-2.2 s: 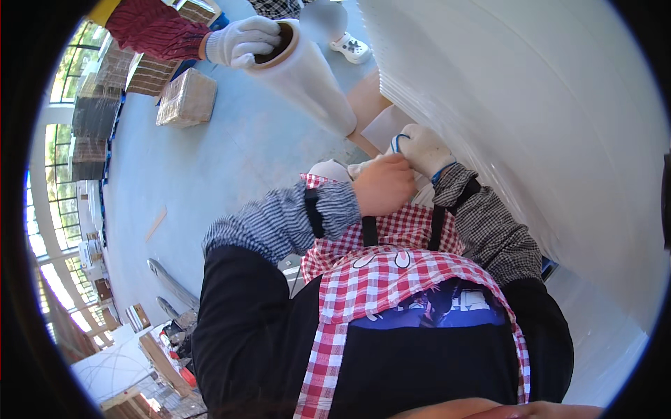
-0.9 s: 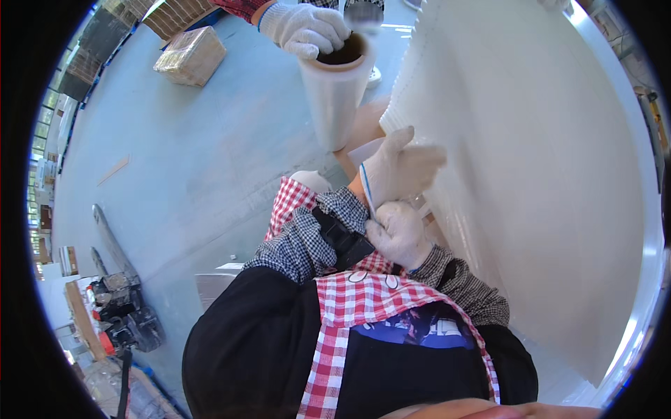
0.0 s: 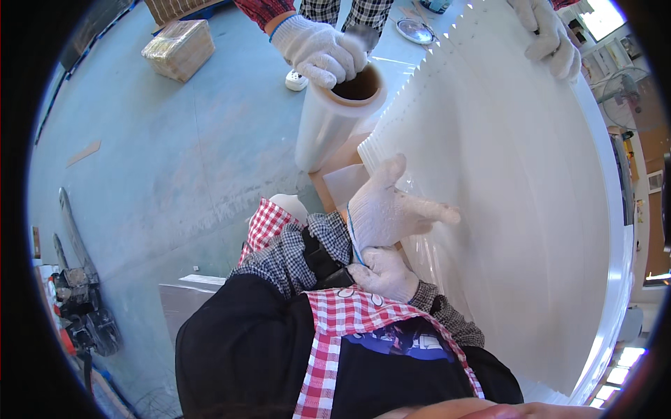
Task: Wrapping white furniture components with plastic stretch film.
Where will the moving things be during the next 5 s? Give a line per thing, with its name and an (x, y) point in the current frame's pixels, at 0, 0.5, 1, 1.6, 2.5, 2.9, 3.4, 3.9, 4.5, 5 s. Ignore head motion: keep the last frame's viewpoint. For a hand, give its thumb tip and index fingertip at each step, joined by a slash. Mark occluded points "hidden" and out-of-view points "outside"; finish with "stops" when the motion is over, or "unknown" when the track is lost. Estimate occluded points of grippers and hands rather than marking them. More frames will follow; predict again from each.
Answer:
roll of clear stretch film: (333, 120) (333, 120) (350, 130) (291, 129) (287, 196) (290, 211) (316, 258) (332, 274) (419, 331) (485, 274)
left hand: (411, 168)/(445, 182) (409, 181)/(434, 206) (402, 138)/(395, 98) (313, 150)/(328, 102) (306, 211)/(305, 203) (321, 232)/(320, 218) (360, 275)/(360, 259) (369, 340)/(386, 311) (483, 366)/(482, 344) (537, 327)/(539, 294)
right hand: (351, 269)/(366, 273) (339, 271)/(355, 271) (347, 206)/(345, 201) (349, 171)/(344, 175) (319, 196)/(300, 199) (318, 208)/(303, 212) (345, 275)/(333, 264) (367, 293)/(365, 275) (398, 315)/(398, 299) (423, 294)/(411, 275)

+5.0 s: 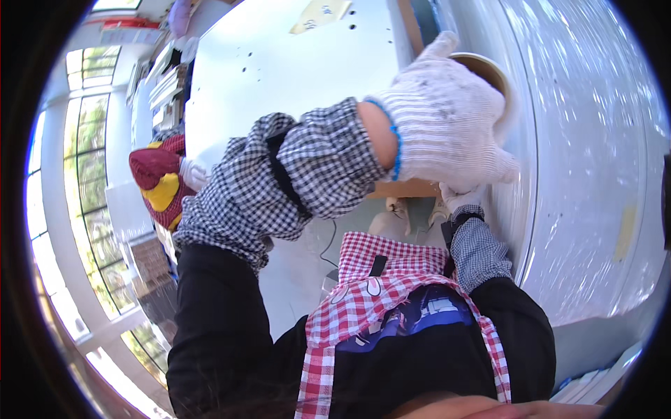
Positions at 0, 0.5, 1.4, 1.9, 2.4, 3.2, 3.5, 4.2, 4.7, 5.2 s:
roll of clear stretch film: (488, 110) (476, 115) (448, 81) (460, 13) outside outside outside outside outside outside
left hand: (507, 170)/(462, 118) (461, 109)/(470, 101) (456, 149)/(409, 94) (485, 2)/(418, 7) outside unknown
right hand: (486, 177)/(466, 172) (489, 151)/(467, 149) (494, 90)/(471, 84) (487, 85)/(458, 85) (484, 70)/(458, 71) (470, 34)/(451, 39) (460, 34)/(439, 30) (445, 13)/(458, 26) (432, 38)/(465, 34) (469, 24)/(480, 25)

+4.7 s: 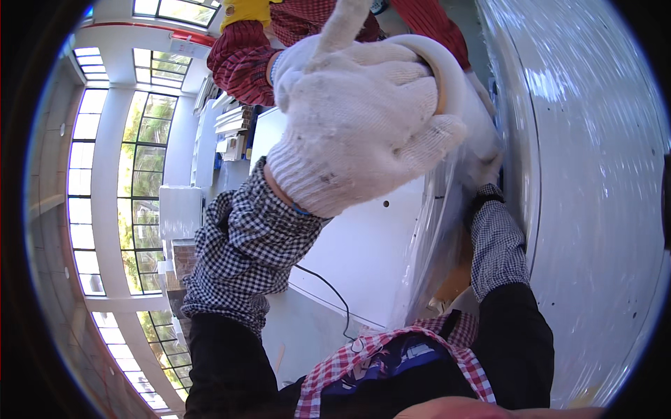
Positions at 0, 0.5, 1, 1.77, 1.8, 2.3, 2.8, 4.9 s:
roll of clear stretch film: (467, 110) (504, 110) (458, 90) stops
left hand: (445, 124)/(422, 98) (483, 121)/(463, 111) (423, 137)/(419, 117) (354, 285)/(335, 260) (354, 284)/(335, 259) (373, 268)/(352, 240) (328, 309)/(321, 293) (348, 348)/(351, 346)
right hand: (470, 158)/(501, 151) (505, 152)/(516, 145) (476, 147)/(490, 157) (428, 151)/(436, 138) (430, 151)/(437, 139) (441, 211)/(450, 185) (429, 244)/(442, 213) (439, 226)/(471, 180)

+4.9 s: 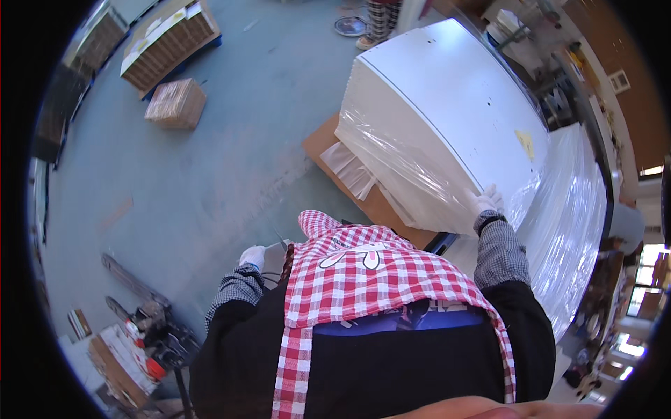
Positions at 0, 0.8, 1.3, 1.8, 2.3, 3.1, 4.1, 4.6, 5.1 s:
roll of clear stretch film: (411, 13) (411, 13) (411, 13) (411, 13) (404, 112) (442, 183) (501, 224) (509, 212) (458, 237)
left hand: (262, 252)/(261, 253) (254, 254)/(253, 255) (256, 255)/(254, 256) (269, 174)/(274, 174) (324, 138)/(332, 147) (351, 209)/(363, 222) (435, 238)/(441, 259) (441, 231)/(447, 254) (399, 263)/(404, 280)

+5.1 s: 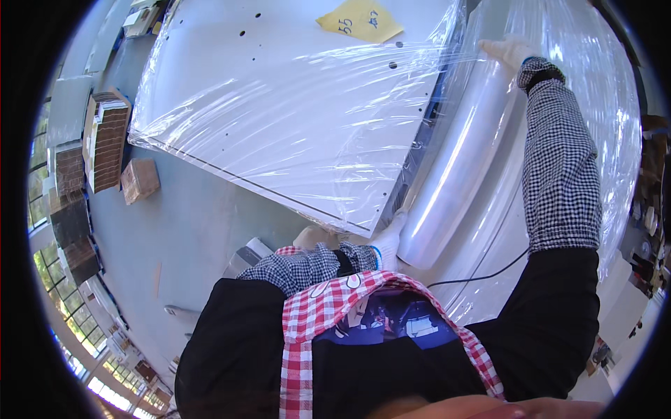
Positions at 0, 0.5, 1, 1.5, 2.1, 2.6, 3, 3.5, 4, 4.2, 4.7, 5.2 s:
roll of clear stretch film: (461, 162) (451, 184) (456, 185) (473, 177) (471, 176) (402, 121) outside stops
left hand: (407, 212)/(419, 222) (394, 247)/(407, 246) (399, 232)/(406, 242) (418, 244)/(433, 251) (389, 228)/(412, 228) (365, 194)/(389, 194) (398, 189)/(405, 192) (420, 134)/(422, 102) (404, 136)/(402, 106) (401, 141)/(399, 109) (407, 142)/(404, 110) unknown
right hand: (483, 41)/(502, 46) (475, 69)/(484, 55) (485, 59)/(490, 69) (491, 36)/(491, 35) (499, 38)/(501, 30) outside (423, 100)/(445, 76) (420, 91)/(438, 73) (438, 63)/(445, 66) (464, 43)/(464, 57) (459, 79)/(456, 84) (457, 61)/(468, 65)

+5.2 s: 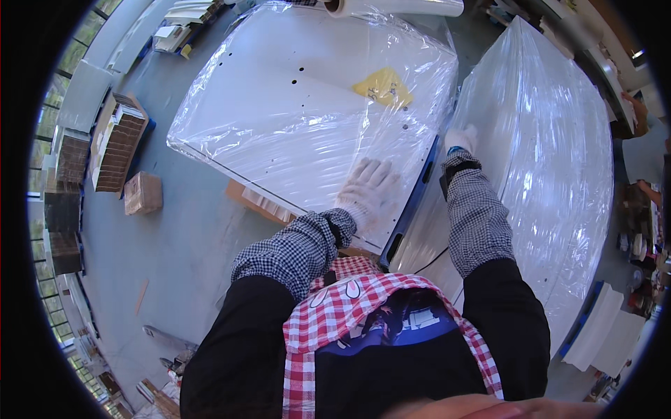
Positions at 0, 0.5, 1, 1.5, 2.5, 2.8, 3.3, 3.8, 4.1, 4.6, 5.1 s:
right hand: (451, 126)/(461, 130) (352, 108)/(375, 98) (446, 129)/(451, 132) (503, 169)/(503, 173) (498, 149)/(516, 154) (396, 132)/(422, 107) (337, 177)/(354, 147) (290, 144)/(305, 118) (268, 134)/(279, 105) (264, 86)/(278, 85) (277, 68)/(288, 63)

